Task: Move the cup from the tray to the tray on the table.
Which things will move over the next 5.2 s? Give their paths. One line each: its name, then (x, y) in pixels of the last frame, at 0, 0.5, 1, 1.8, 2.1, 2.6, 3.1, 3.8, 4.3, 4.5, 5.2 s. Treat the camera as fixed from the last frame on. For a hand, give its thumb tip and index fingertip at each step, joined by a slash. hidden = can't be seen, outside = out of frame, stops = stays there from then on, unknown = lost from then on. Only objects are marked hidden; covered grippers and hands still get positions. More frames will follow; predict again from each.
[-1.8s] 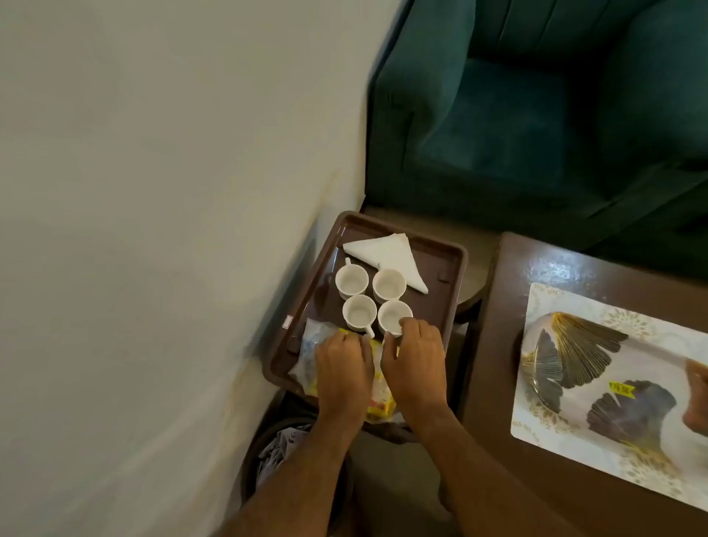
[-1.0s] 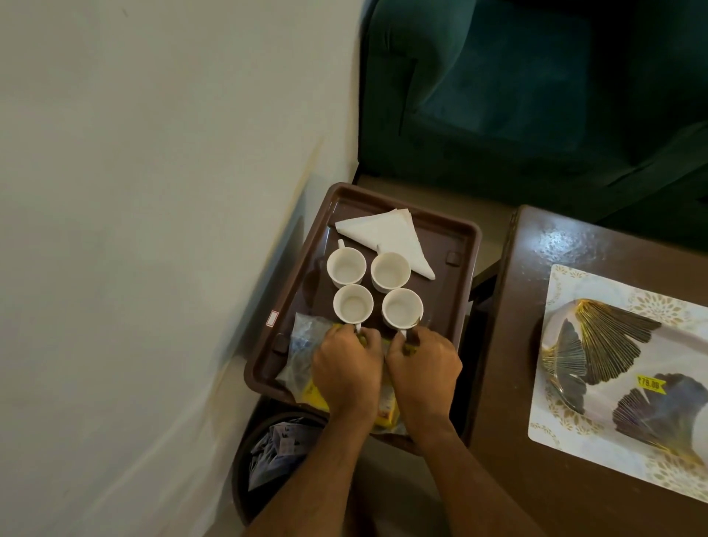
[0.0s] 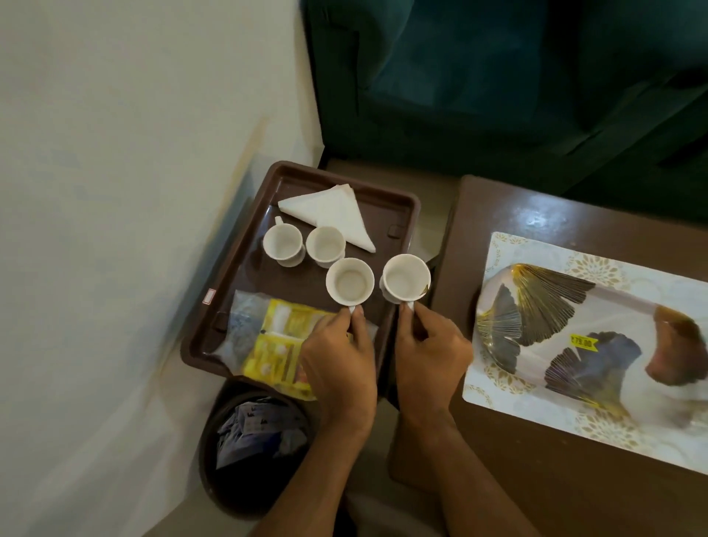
white ceramic cup: (350, 281) (515, 326) (566, 353) (566, 352) (581, 356) stops
white ceramic cup: (406, 278) (600, 333) (657, 372) (652, 372) (663, 371) stops
white ceramic cup: (283, 244) (283, 244) (283, 244) (283, 244) (283, 244) (283, 244) (284, 243) (284, 242) (282, 246) (282, 246) (356, 245)
white ceramic cup: (325, 245) (325, 245) (325, 245) (325, 245) (325, 245) (325, 245) (325, 245) (328, 249) (334, 246) (333, 248) (414, 244)
left hand: (353, 308)/(358, 335) (525, 359)/(525, 370) (573, 380)/(571, 394) (573, 378)/(569, 389) (588, 380)/(565, 376) (475, 312)/(448, 292) (302, 229)/(293, 217) (274, 232)/(275, 222) (262, 255)/(268, 262) (269, 259)/(273, 275) (355, 265)/(358, 285)
right hand: (409, 308)/(404, 314) (581, 360)/(573, 370) (628, 395)/(618, 408) (617, 395)/(614, 397) (638, 394)/(652, 395) (532, 309)/(552, 292) (357, 243)/(352, 218) (346, 237)/(329, 222) (360, 255)/(357, 257) (350, 264)/(348, 275) (425, 264)/(422, 279)

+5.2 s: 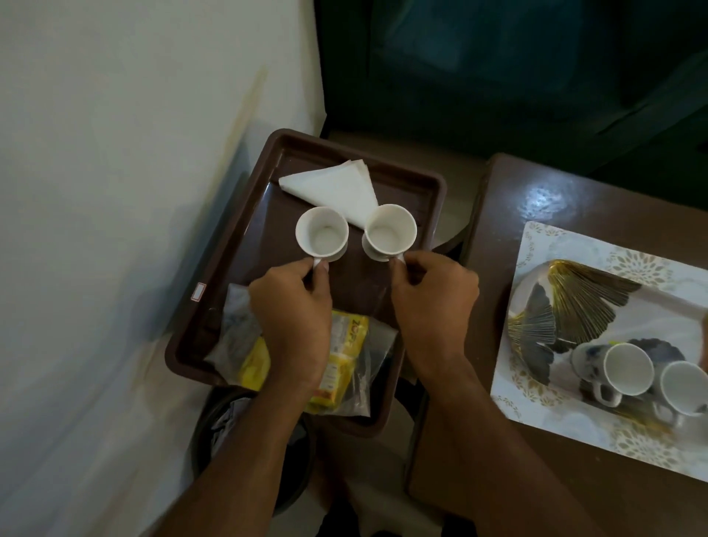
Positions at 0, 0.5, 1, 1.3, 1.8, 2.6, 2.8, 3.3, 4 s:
white ceramic cup: (322, 233) (442, 245) (563, 276) (557, 289) (567, 290) (571, 297) (563, 291) stops
white ceramic cup: (389, 231) (508, 247) (630, 288) (609, 299) (617, 299) (621, 303) stops
left hand: (320, 256)/(325, 280) (445, 269)/(444, 279) (561, 289)/(547, 296) (549, 293)/(539, 297) (586, 286)/(554, 263) (562, 317)/(599, 279) (587, 310)/(562, 264) (587, 315)/(561, 272) (591, 315)/(563, 271)
right hand: (401, 254)/(398, 271) (520, 272)/(512, 286) (659, 314)/(656, 327) (646, 319)/(640, 328) (640, 312)/(660, 290) (644, 336)/(640, 268) (613, 319)/(657, 285) (617, 330)/(639, 289) (621, 333)/(641, 287)

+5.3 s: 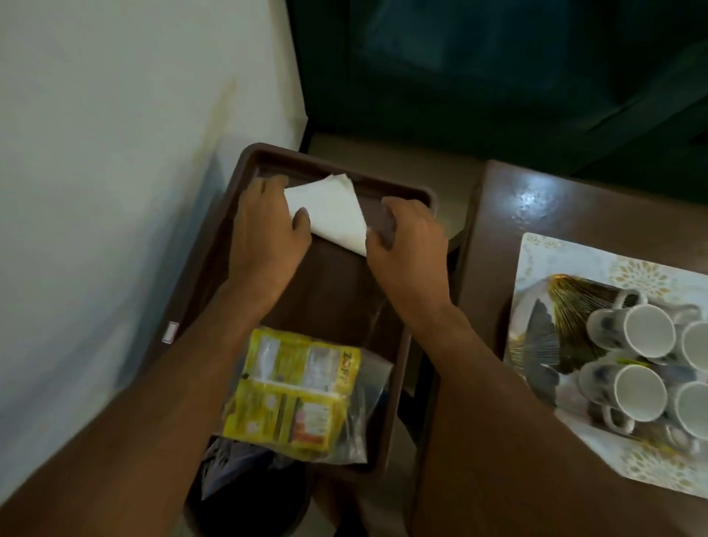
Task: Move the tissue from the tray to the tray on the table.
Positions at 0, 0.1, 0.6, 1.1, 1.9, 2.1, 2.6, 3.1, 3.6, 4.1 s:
folded white tissue: (331, 208) (331, 208) (330, 219) (336, 225) (527, 279) (623, 304) outside outside outside outside
left hand: (302, 209)/(282, 180) (296, 205)/(278, 175) (303, 227)/(289, 194) (308, 232)/(298, 222) (486, 258)/(466, 268) (578, 272)/(562, 279) outside outside outside outside
right hand: (372, 231)/(387, 200) (359, 223)/(372, 213) (355, 240)/(370, 217) (356, 247)/(369, 226) (546, 298)/(590, 245) (629, 324)/(651, 277) outside outside outside outside

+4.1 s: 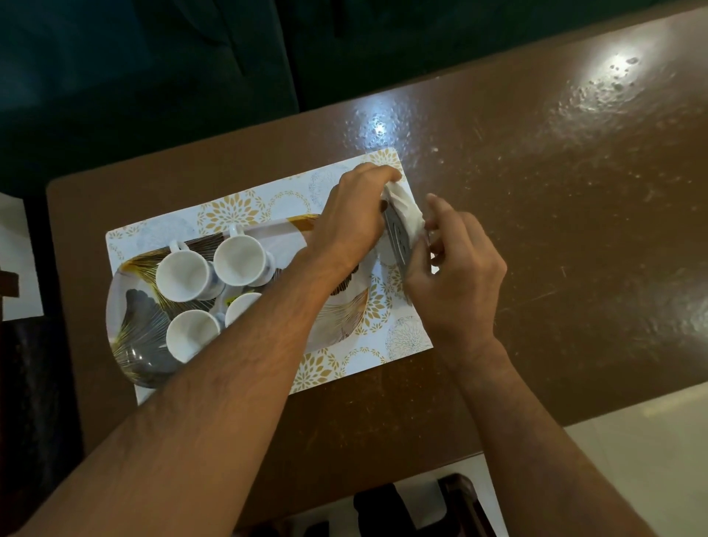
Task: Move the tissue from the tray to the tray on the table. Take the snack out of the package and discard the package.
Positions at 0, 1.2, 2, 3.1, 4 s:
left hand: (376, 204)/(396, 170) (351, 209)/(347, 174) outside outside outside
right hand: (430, 228)/(439, 197) (387, 223)/(409, 197) outside outside outside

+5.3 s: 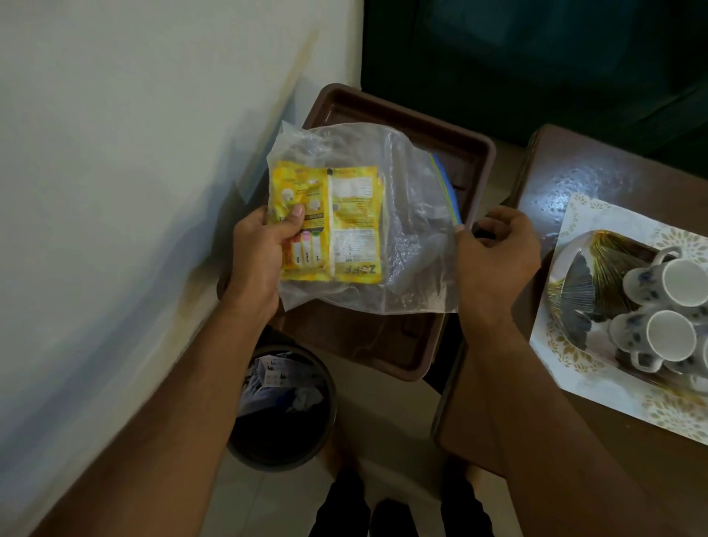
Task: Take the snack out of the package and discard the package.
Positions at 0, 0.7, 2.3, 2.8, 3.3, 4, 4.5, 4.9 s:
clear zip bag: (365, 221) (367, 233) (366, 242) (367, 241) (355, 247) (318, 259) (310, 296) (314, 299)
yellow snack packets: (327, 224) (330, 234) (340, 246) (358, 247) (376, 248) (434, 225) (397, 216) (385, 192)
left hand: (303, 209)/(306, 207) (299, 214)/(302, 224) (290, 224)/(298, 215) (282, 211)/(282, 208) (303, 215)/(295, 199) (262, 233)/(255, 213) (296, 261)/(288, 243) (301, 263)/(299, 242)
right hand: (461, 221)/(489, 209) (429, 240)/(438, 237) (366, 224)/(367, 221) unknown

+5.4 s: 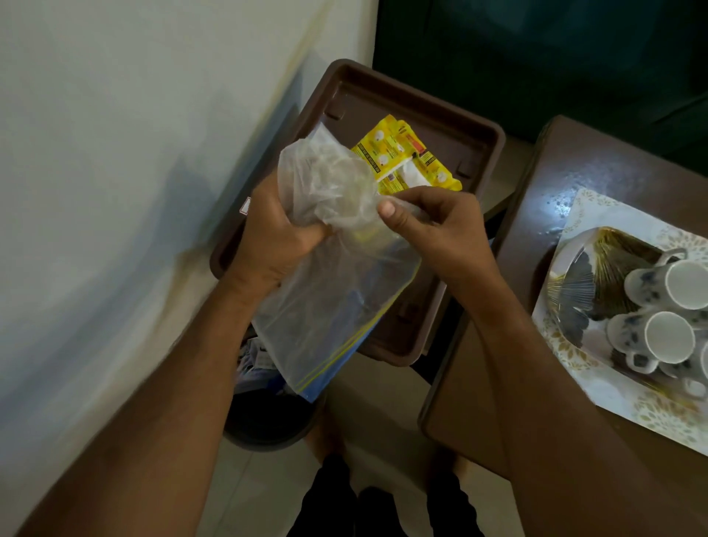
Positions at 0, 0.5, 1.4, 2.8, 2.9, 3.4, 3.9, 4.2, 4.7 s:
clear zip bag: (332, 260) (375, 203) (355, 217) (348, 241) (345, 250) (311, 282) (224, 347) (206, 381) (255, 389)
left hand: (343, 219)/(324, 178) (291, 176)/(285, 195) (280, 236)/(267, 183) (351, 239)/(321, 213) (340, 233)/(328, 218) (300, 280)/(275, 250) (164, 352)/(185, 346) (204, 380)/(177, 353) (248, 380)/(233, 386)
right hand: (378, 203)/(383, 212) (437, 214)/(448, 197) (415, 244)/(437, 179) (360, 267)/(361, 231) (361, 272)/(347, 249) (342, 281)/(332, 221) (234, 301)/(242, 315) (212, 377)/(216, 306) (260, 381)/(268, 364)

